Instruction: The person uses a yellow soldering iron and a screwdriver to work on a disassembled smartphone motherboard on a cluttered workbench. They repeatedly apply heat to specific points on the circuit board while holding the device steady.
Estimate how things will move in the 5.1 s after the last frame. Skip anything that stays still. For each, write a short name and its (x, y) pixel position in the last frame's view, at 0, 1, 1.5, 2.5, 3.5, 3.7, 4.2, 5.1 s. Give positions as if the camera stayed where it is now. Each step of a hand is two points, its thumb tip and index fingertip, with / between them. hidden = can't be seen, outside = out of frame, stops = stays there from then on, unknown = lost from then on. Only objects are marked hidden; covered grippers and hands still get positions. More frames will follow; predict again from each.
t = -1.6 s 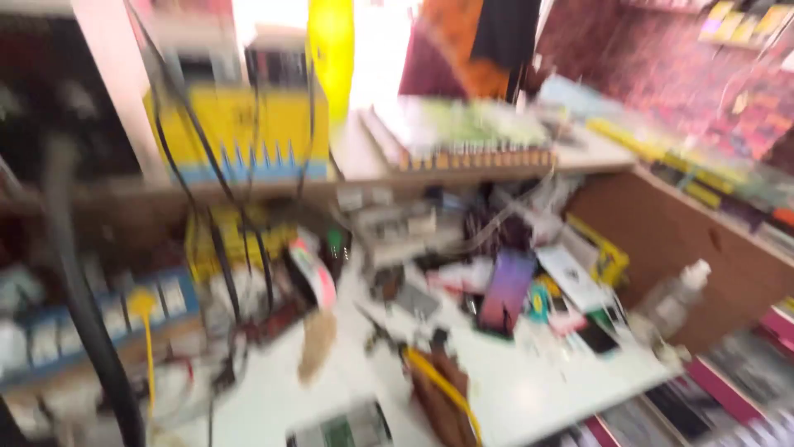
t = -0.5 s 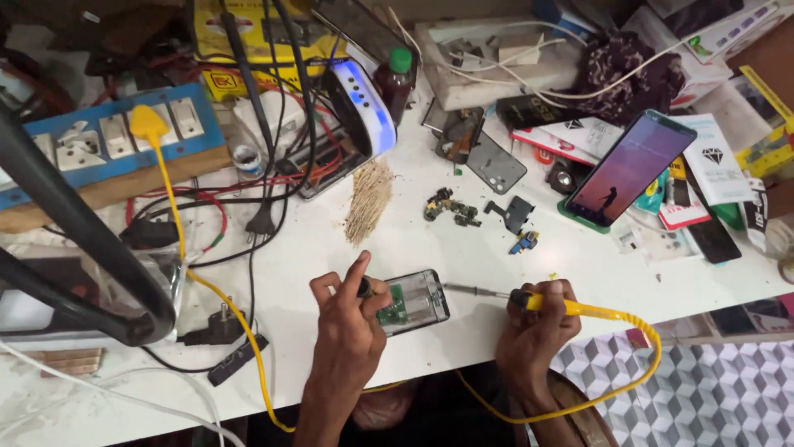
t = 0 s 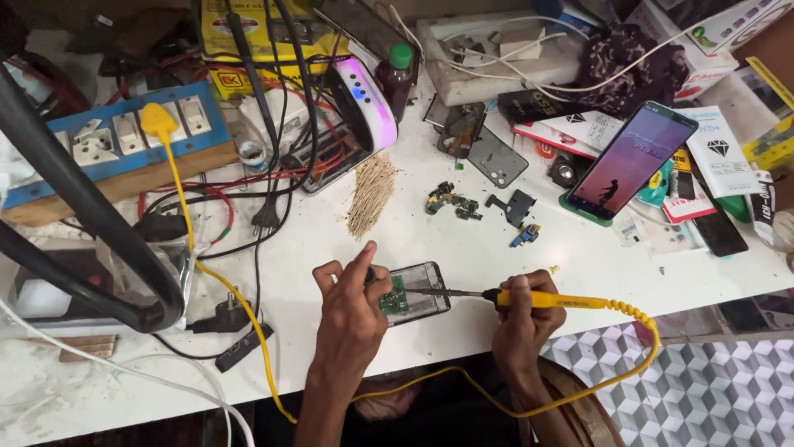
yellow soldering iron: (515, 298) (489, 261) (502, 287) (510, 273) (452, 227) (449, 230) (450, 233) (449, 217)
black and green screwdriver: (370, 276) (367, 265) (364, 261) hidden hidden hidden hidden (342, 276)
left hand: (375, 277)/(369, 246) (369, 274)/(367, 239) (371, 276)/(365, 241) (410, 330)/(416, 315) (462, 331)/(467, 331) (450, 333)/(454, 330) (409, 298)/(414, 290) (341, 258)/(346, 246)
right hand: (523, 277)/(510, 293) (471, 246)/(478, 267) (503, 263)/(499, 280) (517, 258)/(508, 270) (453, 227)/(445, 223) (447, 229)/(439, 226) (444, 231)/(437, 225) (446, 214)/(440, 215)

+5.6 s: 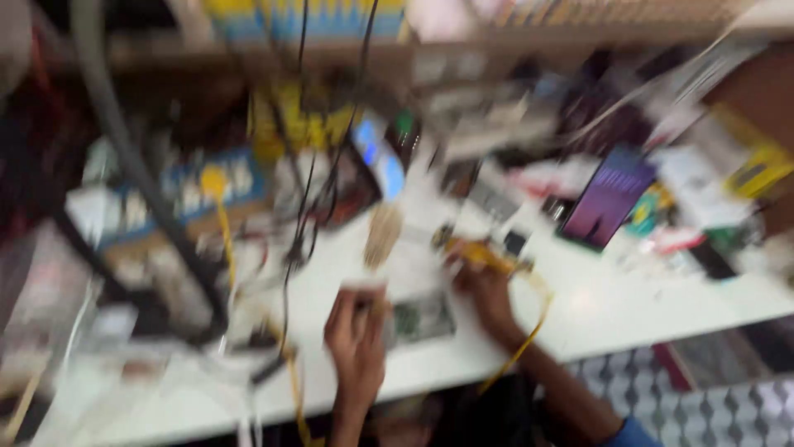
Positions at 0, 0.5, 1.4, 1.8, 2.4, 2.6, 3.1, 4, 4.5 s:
yellow soldering iron: (464, 250) (523, 308) (516, 311) (501, 309) (503, 312) (507, 313) (499, 313) (494, 319) (507, 288)
black and green screwdriver: (365, 305) (368, 307) (384, 316) (386, 322) (388, 330) (381, 329) (375, 326) (380, 324) (388, 326)
left hand: (378, 303)/(376, 295) (372, 303)/(379, 291) (391, 311)/(396, 305) (390, 319)/(401, 309) (389, 325)/(400, 317) (385, 325)/(396, 315) (374, 327)/(393, 305) stops
right hand: (465, 257)/(456, 252) (541, 287)/(530, 302) (528, 295)/(524, 305) (513, 292)/(507, 309) (511, 293)/(504, 313) (520, 295)/(513, 310) (507, 292)/(497, 310) (499, 300)/(497, 318) (523, 272)/(509, 285)

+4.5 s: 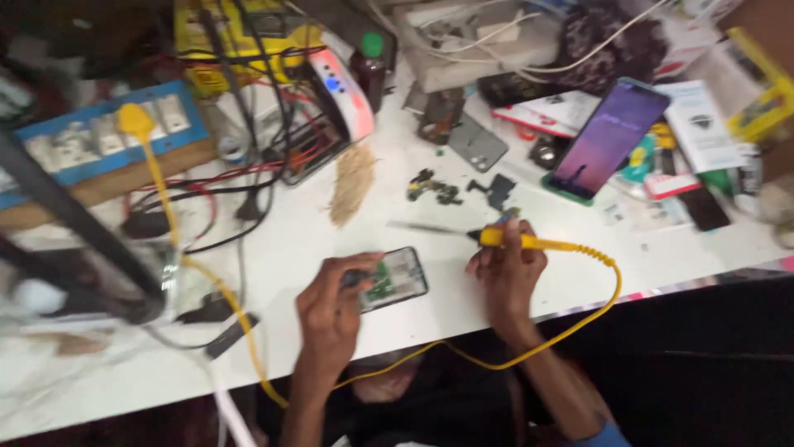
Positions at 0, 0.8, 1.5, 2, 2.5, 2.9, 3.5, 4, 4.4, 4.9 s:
yellow soldering iron: (494, 237) (434, 211) (482, 272) (474, 269) (472, 263) (470, 268) (470, 258) (468, 260) (462, 258) (448, 249)
black and green screwdriver: (362, 283) (353, 278) (330, 276) (344, 282) (340, 286) (327, 286) (341, 277) (347, 277) stops
left hand: (348, 281)/(366, 261) (351, 274)/(367, 265) (342, 266)/(353, 263) (350, 271)/(360, 264) (343, 275)/(353, 267) (338, 273)/(343, 265) (345, 271)/(354, 261) (351, 271)/(361, 259) stops
right hand: (512, 221)/(496, 234) (436, 205)/(431, 205) (489, 256)/(482, 265) (480, 253)/(475, 267) (475, 248)/(468, 263) (474, 252)/(469, 263) (474, 246)/(466, 257) (469, 248)/(463, 259) (460, 244)/(459, 257) (432, 249)/(441, 259)

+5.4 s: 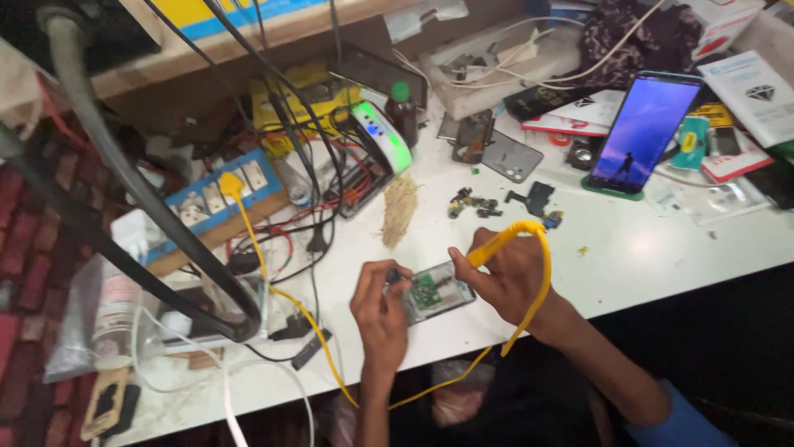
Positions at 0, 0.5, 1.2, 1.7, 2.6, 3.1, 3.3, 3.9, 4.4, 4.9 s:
yellow soldering iron: (479, 256) (487, 240) (459, 212) (463, 210) (493, 215) (512, 225) (515, 227) (572, 276) (561, 280) (549, 283)
black and green screwdriver: (390, 281) (391, 281) (388, 278) (417, 286) (403, 294) (407, 305) (406, 308) (394, 276) (393, 282) (387, 283)
left hand: (397, 276)/(401, 269) (399, 278)/(404, 271) (396, 275)/(403, 270) (414, 285)/(422, 273) (406, 288)/(414, 281) (408, 298)/(418, 293) (407, 300)/(417, 292) (398, 280)/(406, 271) (393, 285)/(403, 277) (393, 286)/(401, 278)
right hand: (463, 269)/(449, 256) (472, 238)/(472, 234) (450, 212)/(448, 210) (459, 210)/(458, 208) (490, 209)/(492, 214) (513, 219)/(510, 223) (520, 220)/(516, 224) (579, 256)/(574, 273) (567, 259)/(565, 279) (560, 261)/(557, 282)

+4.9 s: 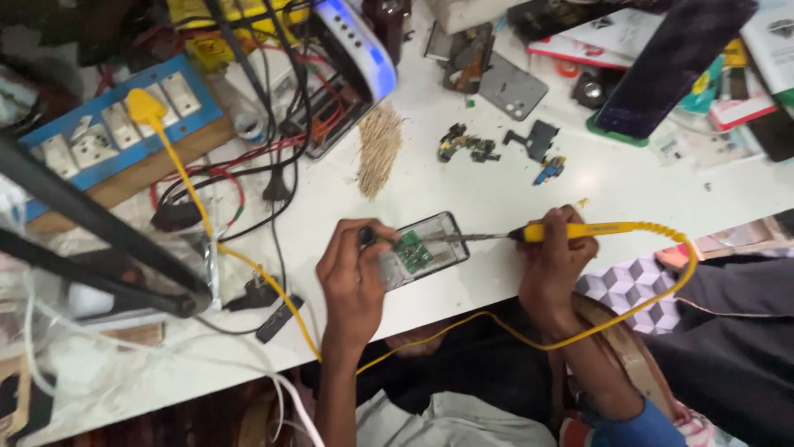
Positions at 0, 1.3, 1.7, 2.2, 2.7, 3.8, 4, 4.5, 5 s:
yellow soldering iron: (540, 232) (532, 236) (531, 234) (518, 232) (497, 213) (431, 214) (419, 219) (447, 232) (493, 205)
black and green screwdriver: (367, 237) (363, 239) (371, 229) (377, 231) (393, 248) (407, 259) (407, 259) (393, 247) (384, 239)
left hand: (374, 240)/(385, 232) (374, 234)/(384, 228) (376, 229)/(388, 219) (381, 231)/(391, 222) (381, 270)/(403, 243) (473, 207)/(466, 204) (461, 206)/(457, 202) (469, 228)/(467, 201) (458, 255)/(432, 188)
right hand: (554, 209)/(548, 231) (546, 212)/(540, 240) (544, 210)/(540, 238) (519, 207)/(524, 239) (467, 201)/(488, 226) (721, 77)/(756, 3) outside (540, 232)/(561, 206) (465, 217)/(471, 208)

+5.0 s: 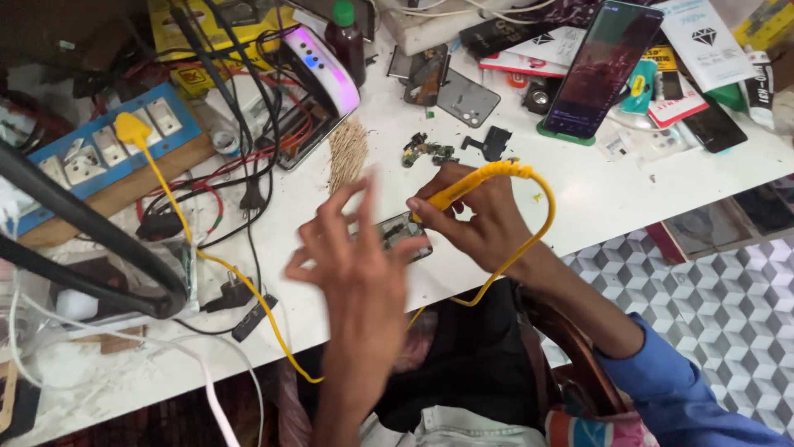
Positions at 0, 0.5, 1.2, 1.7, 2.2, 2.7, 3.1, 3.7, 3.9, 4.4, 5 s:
yellow soldering iron: (442, 200) (449, 183) (438, 168) (464, 180) (499, 177) (508, 217) (492, 223) (491, 220) (482, 213) (443, 195) (471, 198)
black and green screwdriver: (350, 239) (348, 237) (338, 264) (343, 296) (335, 231) (347, 231) stops
left hand: (410, 246)/(381, 184) (364, 274)/(342, 247) (335, 275)/(328, 269) (324, 292)/(333, 297) (339, 233)/(340, 220) (350, 228)/(354, 218) (353, 237)/(354, 224) (352, 241)/(354, 220) (352, 243)/(356, 220) (355, 232)/(357, 221) (352, 241)/(357, 224)
right hand: (416, 211)/(424, 204) (419, 183)/(429, 184) (424, 166)/(429, 168) (452, 189)/(456, 172) (498, 189)/(497, 174) (507, 196)/(509, 208) (488, 205)/(490, 217) (485, 201)/(489, 215) (470, 195)/(477, 210) (416, 191)/(435, 203) (450, 186)/(457, 194)

